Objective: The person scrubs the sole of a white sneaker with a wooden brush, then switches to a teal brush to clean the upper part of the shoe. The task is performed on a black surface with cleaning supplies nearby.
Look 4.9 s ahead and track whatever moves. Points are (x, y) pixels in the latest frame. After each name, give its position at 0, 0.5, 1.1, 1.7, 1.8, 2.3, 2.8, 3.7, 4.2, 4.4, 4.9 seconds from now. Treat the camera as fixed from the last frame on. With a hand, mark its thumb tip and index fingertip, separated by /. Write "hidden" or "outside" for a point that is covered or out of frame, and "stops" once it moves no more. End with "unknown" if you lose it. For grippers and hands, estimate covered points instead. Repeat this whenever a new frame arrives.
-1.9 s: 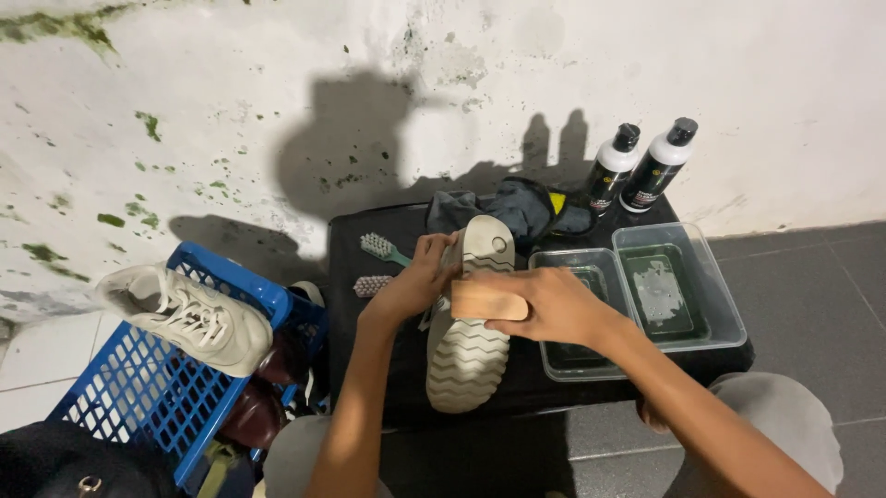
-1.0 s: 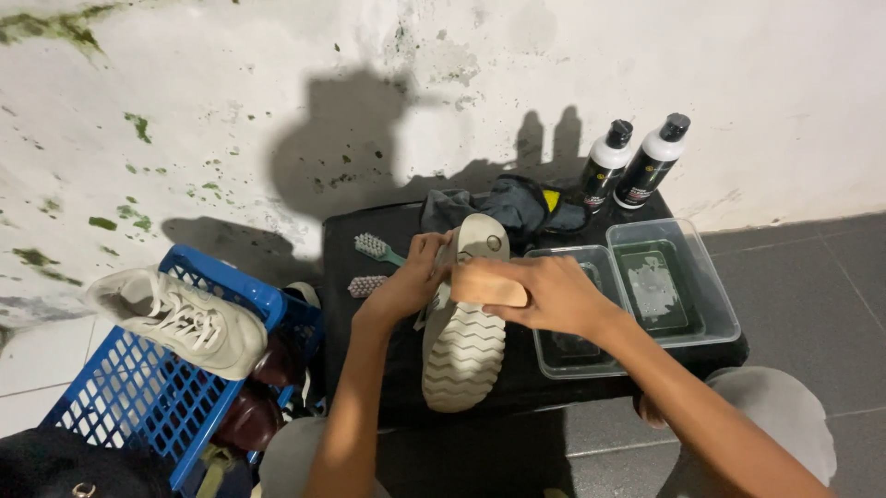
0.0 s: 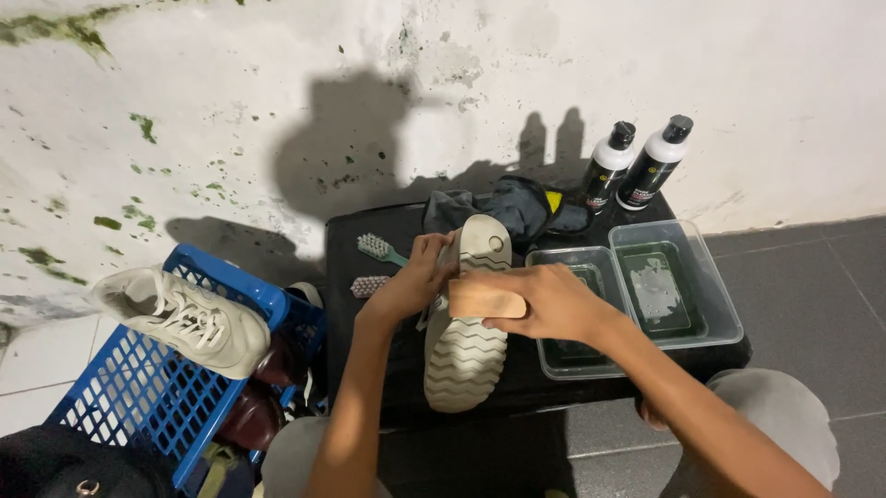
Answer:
left hand: (446, 262)/(451, 243) (445, 267)/(451, 255) (448, 267)/(451, 247) (442, 267)/(443, 262) (445, 265)/(450, 255) (447, 270)/(449, 273) (444, 268)/(448, 264) (445, 263)/(453, 248) stops

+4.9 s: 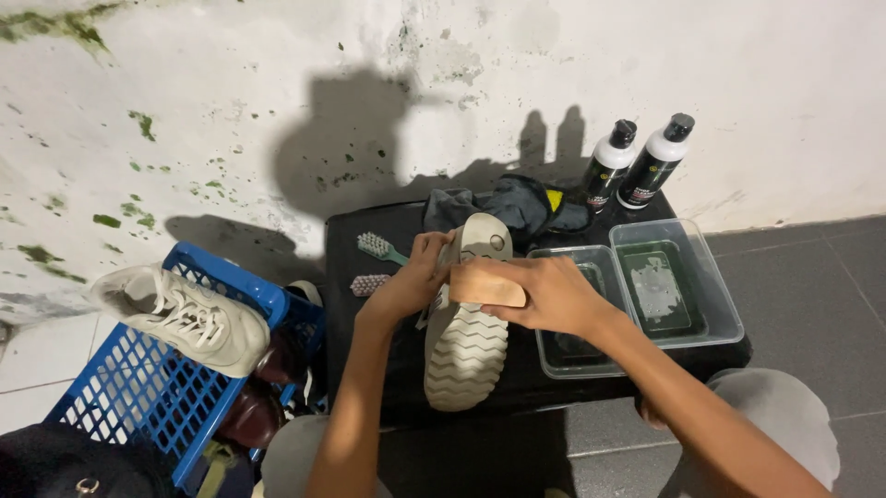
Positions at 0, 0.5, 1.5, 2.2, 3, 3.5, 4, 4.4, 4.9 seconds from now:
wooden brush: (487, 286) (481, 296) (485, 290) (482, 290) (484, 289) (484, 299) (493, 280) (496, 293) (503, 275)
right hand: (492, 309)/(472, 269) (488, 321)/(469, 277) (490, 313)/(475, 272) (487, 314)/(474, 271) (491, 311)/(473, 272) (491, 320)/(473, 280) (495, 303)/(480, 257) (500, 314)/(486, 280) (505, 302)/(502, 265)

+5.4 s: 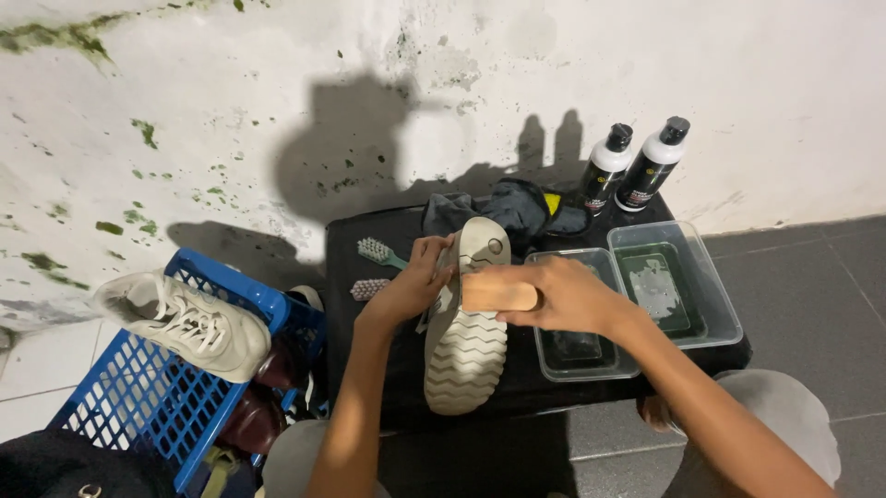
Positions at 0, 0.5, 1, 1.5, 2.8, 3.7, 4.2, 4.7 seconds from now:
wooden brush: (498, 293) (502, 274) (501, 295) (507, 266) (504, 255) (503, 274) (511, 251) (517, 267)
right hand: (505, 318)/(490, 283) (503, 299)/(503, 270) (500, 320)/(503, 290) (502, 295)/(510, 265) (503, 281)/(508, 241) (505, 297)/(498, 257) (504, 282)/(521, 252) (520, 294)/(512, 249)

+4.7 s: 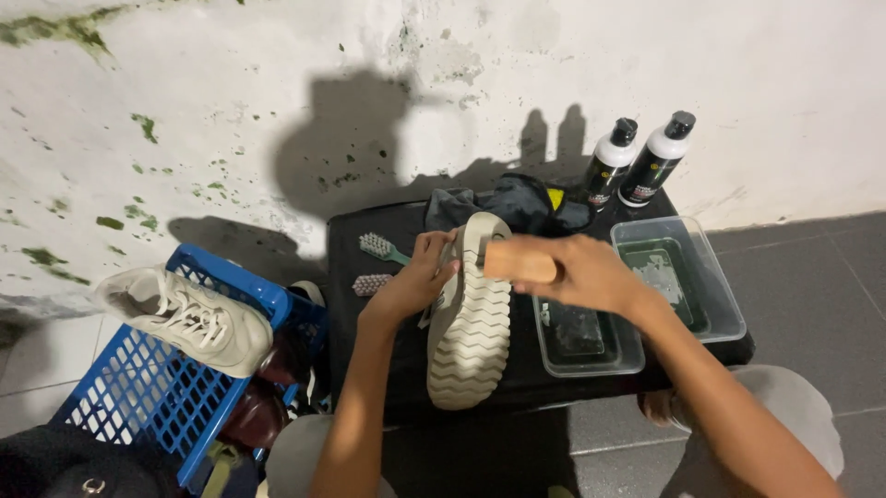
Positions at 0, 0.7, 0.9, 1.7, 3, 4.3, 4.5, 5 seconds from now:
wooden brush: (519, 263) (522, 255) (525, 273) (518, 234) (530, 219) (410, 229) stops
teal brush: (386, 249) (386, 249) (386, 249) (386, 249) (386, 249) (367, 247) (369, 244) (349, 228)
left hand: (452, 262)/(454, 243) (455, 261)/(452, 243) (458, 264)/(457, 250) (454, 268)/(453, 254) (455, 264)/(453, 248) (457, 276)/(452, 270) (457, 280)/(452, 264) (453, 291)/(456, 258)
right hand: (522, 290)/(514, 245) (524, 281)/(517, 237) (529, 299)/(515, 258) (514, 259)/(517, 215) (523, 244)/(532, 201) (392, 246)/(394, 248) (398, 246)/(398, 249) (377, 235)/(382, 231)

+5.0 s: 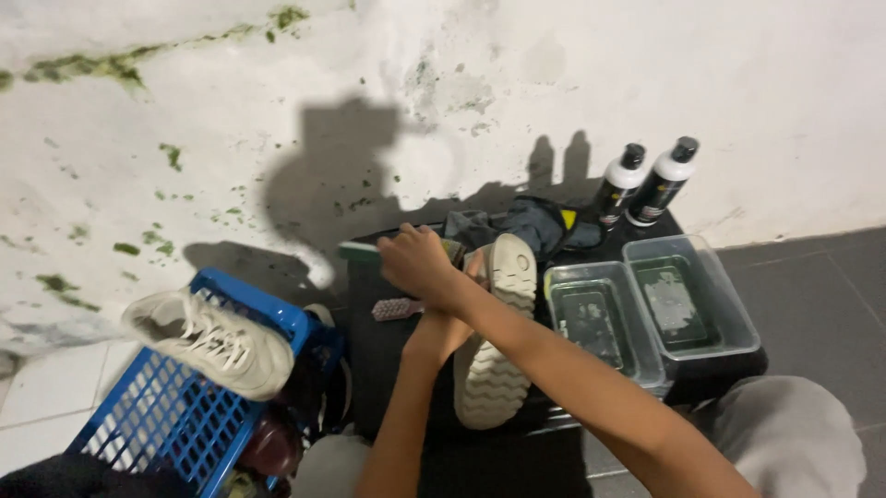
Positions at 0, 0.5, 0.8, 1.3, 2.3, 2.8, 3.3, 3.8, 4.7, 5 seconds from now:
white sneaker: (496, 340) (495, 338) (501, 335) (490, 329) (497, 334) (496, 335) (497, 336) (494, 345) (487, 324) (487, 326)
teal brush: (368, 253) (583, 258) (593, 289) (591, 292) (549, 254) (530, 289) (535, 284) (529, 276) (515, 286) (519, 273)
left hand: (464, 310)/(466, 279) (485, 292)/(467, 258) (496, 287)/(464, 262) (480, 270)/(462, 244) (488, 275)/(474, 256) (469, 261)/(480, 264) (471, 266)/(481, 271) (467, 276)/(488, 272) (463, 245)/(472, 286) (464, 247)/(473, 281)
right hand: (392, 259)/(396, 255) (605, 263)/(591, 250) (609, 289)/(602, 268) (602, 292)/(596, 267) (560, 261)/(540, 247) (542, 300)/(527, 290) (542, 285)/(522, 272) (536, 279)/(517, 263) (523, 301)/(510, 270) (526, 289)/(518, 261)

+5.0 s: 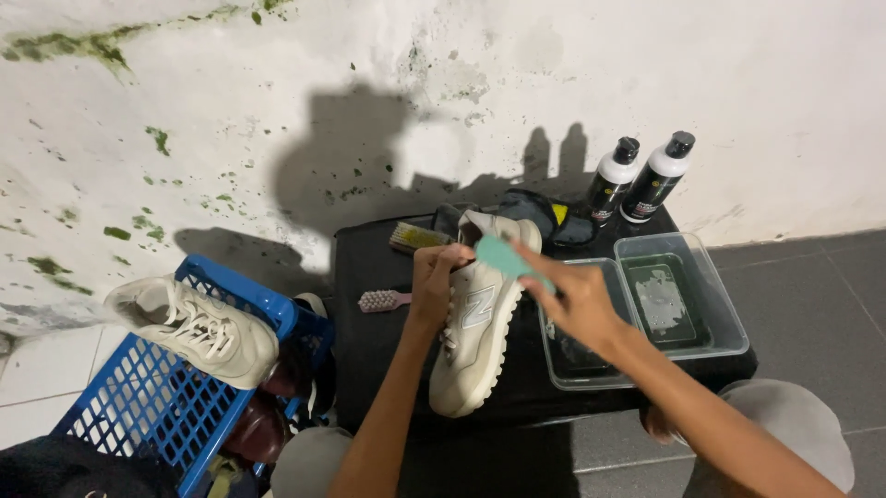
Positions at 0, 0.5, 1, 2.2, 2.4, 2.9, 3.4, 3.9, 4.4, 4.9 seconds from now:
teal brush: (511, 261) (506, 266) (506, 278) (495, 294) (508, 273) (511, 267) (511, 257) (500, 283) (503, 270) (505, 265)
left hand: (457, 234)/(465, 269) (453, 243)/(474, 259) (465, 244)/(484, 258) (481, 302)/(474, 258) (484, 301)/(475, 257) (483, 308)/(475, 257) stops
right hand: (519, 280)/(512, 250) (521, 281)/(513, 259) (519, 293)/(498, 265) (498, 308)/(497, 303) (512, 289)/(517, 281) (515, 282)/(515, 272) (510, 272)/(512, 262) (505, 299)/(515, 294) (508, 282)/(513, 283) (513, 279)/(513, 269)

